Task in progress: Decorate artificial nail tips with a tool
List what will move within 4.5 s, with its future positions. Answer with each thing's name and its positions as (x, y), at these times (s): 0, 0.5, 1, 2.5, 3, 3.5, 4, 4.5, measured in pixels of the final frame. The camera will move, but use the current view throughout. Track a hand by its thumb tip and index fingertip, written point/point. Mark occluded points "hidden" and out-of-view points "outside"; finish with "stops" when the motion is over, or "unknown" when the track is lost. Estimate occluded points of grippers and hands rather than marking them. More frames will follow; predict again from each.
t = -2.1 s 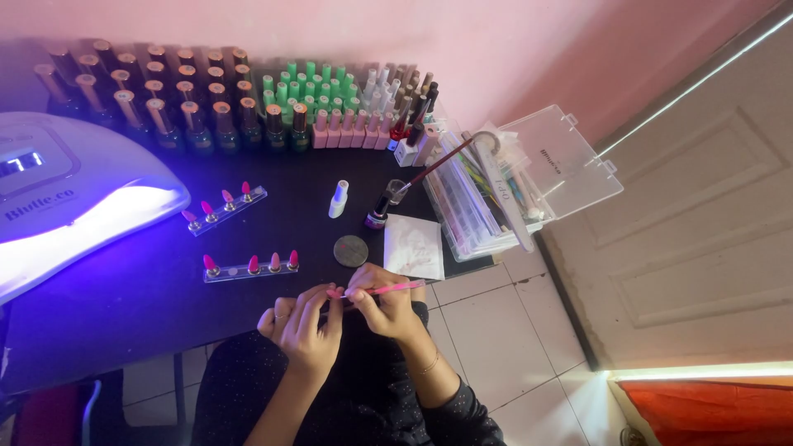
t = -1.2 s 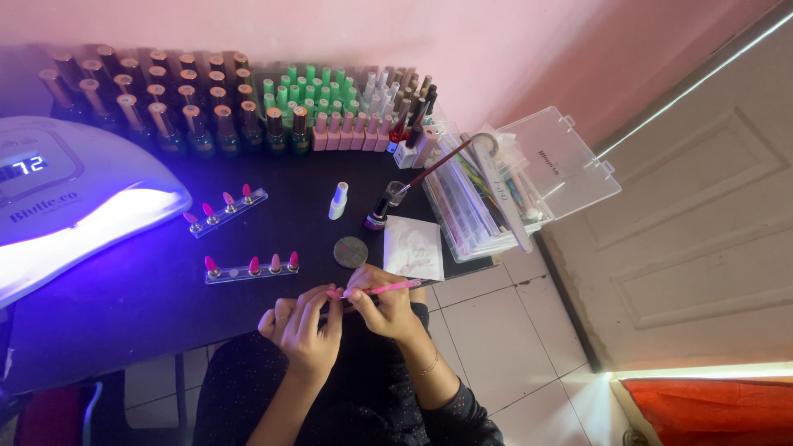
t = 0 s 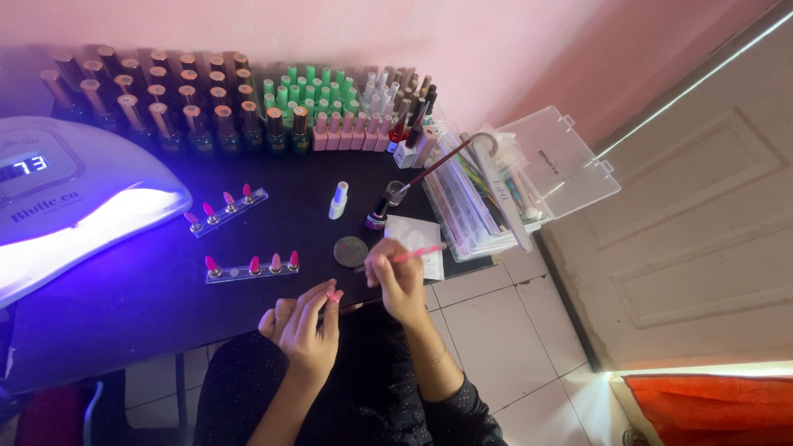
pink nail art tool: (404, 256) (382, 234) (385, 238) (382, 274) (382, 274) (382, 236) (379, 237) (388, 242)
right hand: (378, 254)/(370, 271) (353, 237)/(352, 246) (355, 239)/(354, 247) (344, 284)/(344, 291) (345, 283)/(343, 290) (354, 238)/(353, 245) (353, 237)/(350, 243) (353, 249)/(349, 257)

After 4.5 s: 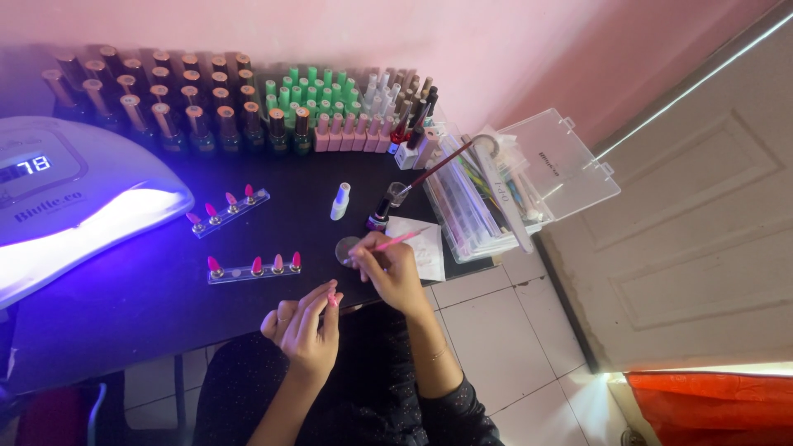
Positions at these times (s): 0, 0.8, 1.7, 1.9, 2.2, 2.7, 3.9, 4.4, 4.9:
pink nail art tool: (389, 244) (381, 271) (381, 271) (380, 271) (396, 259) (445, 266) (436, 304) (443, 297) (448, 288)
right hand: (354, 251)/(351, 259) (345, 287)/(341, 288) (346, 287)/(343, 290) (346, 286)/(343, 290) (365, 266)/(360, 275) (419, 254)/(411, 263) (415, 281)/(412, 275) (416, 280)/(414, 272) (420, 272)/(421, 271)

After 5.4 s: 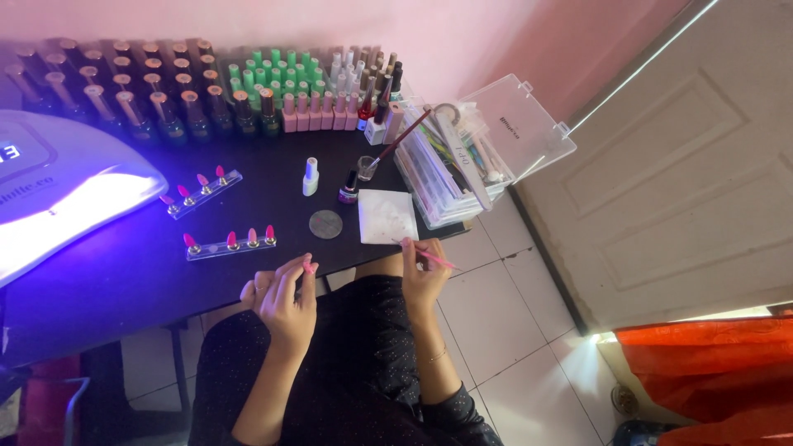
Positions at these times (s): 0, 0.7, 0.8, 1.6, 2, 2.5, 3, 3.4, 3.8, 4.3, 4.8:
pink nail art tool: (429, 256) (450, 276) (446, 288) (368, 324) (365, 327) (362, 330) (363, 326) (368, 319) (379, 321) (405, 406) (397, 403)
pink nail tip on gold stand: (310, 268) (296, 285) (297, 286) (257, 289) (255, 295) (254, 296) (267, 290) stops
left hand: (313, 259)/(309, 267) (303, 260)/(297, 270) (300, 257)/(295, 268) (250, 257)/(246, 265) (255, 261)/(244, 264) (260, 260)/(240, 262) (266, 262)/(219, 254) (310, 326)/(319, 332) (356, 373)/(357, 371) (379, 400)/(375, 408) (387, 401)/(385, 406)
right hand: (407, 236)/(404, 248) (435, 255)/(419, 265) (430, 264)/(414, 271) (348, 310)/(343, 308) (348, 312)/(341, 304) (345, 315)/(337, 310) (345, 315)/(339, 316) (357, 311)/(348, 321) (384, 326)/(365, 317) (411, 403)/(386, 399) (401, 398)/(383, 394)

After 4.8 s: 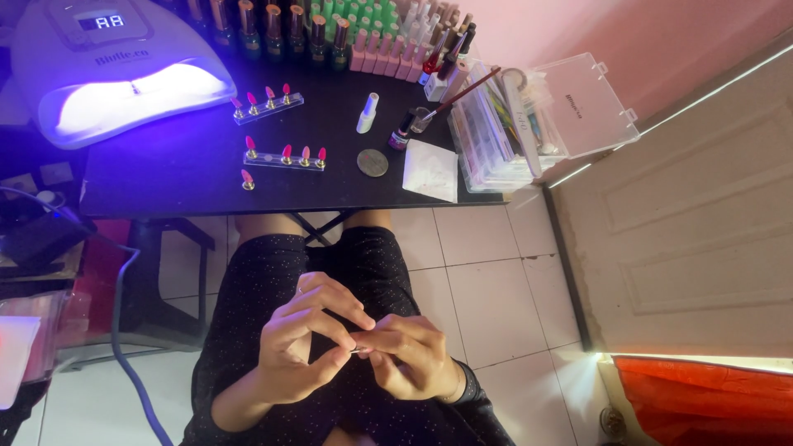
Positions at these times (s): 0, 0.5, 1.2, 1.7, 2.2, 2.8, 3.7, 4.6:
pink nail art tool: (367, 351) (369, 356) (369, 351) (374, 349) (374, 355) (365, 368) (363, 359) (369, 355)
left hand: (355, 342)/(352, 347) (355, 347)/(358, 351) (358, 340)/(357, 347) (358, 339)/(359, 344) (361, 357)/(352, 363) (349, 375)/(345, 374) (360, 358)/(348, 357) (362, 352)/(354, 351)
right hand: (372, 347)/(355, 338) (378, 349)/(359, 345) (376, 353)/(357, 341) (385, 350)/(363, 334) (384, 354)/(365, 346) (374, 369)/(352, 357) (374, 361)/(352, 342) (379, 357)/(358, 338)

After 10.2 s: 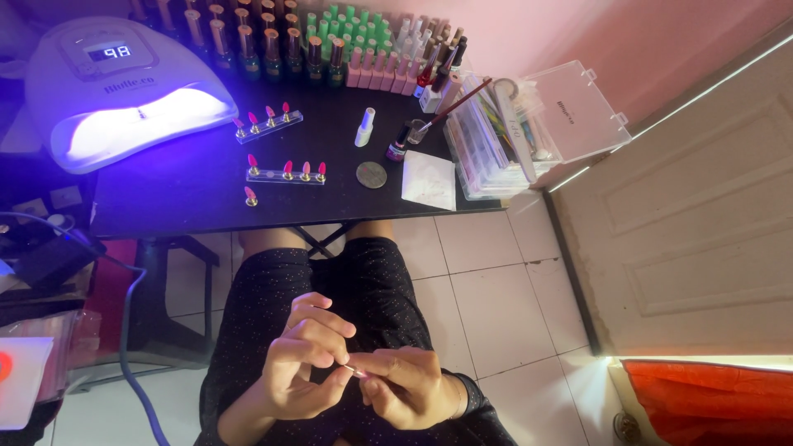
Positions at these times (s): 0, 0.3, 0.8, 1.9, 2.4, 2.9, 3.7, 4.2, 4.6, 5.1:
pink nail art tool: (361, 374) (360, 373) (360, 371) (360, 373) (374, 374) (375, 372) (375, 365) (376, 361) (380, 357) (374, 365)
left hand: (347, 364)/(322, 363) (346, 362)/(325, 365) (348, 365)/(329, 367) (339, 364)/(314, 365) (322, 397)/(349, 375) (342, 376)/(357, 373) (339, 379)/(362, 370) (350, 370)/(363, 366) (342, 386)/(364, 373) (340, 379)/(357, 372)
right hand: (370, 378)/(349, 359) (369, 377)/(349, 357) (369, 378)/(348, 357) (369, 378)/(349, 359) (379, 374)/(361, 351) (385, 375)/(364, 351) (385, 370)/(363, 346) (386, 370)/(365, 341) (391, 362)/(368, 341) (383, 371)/(370, 345)

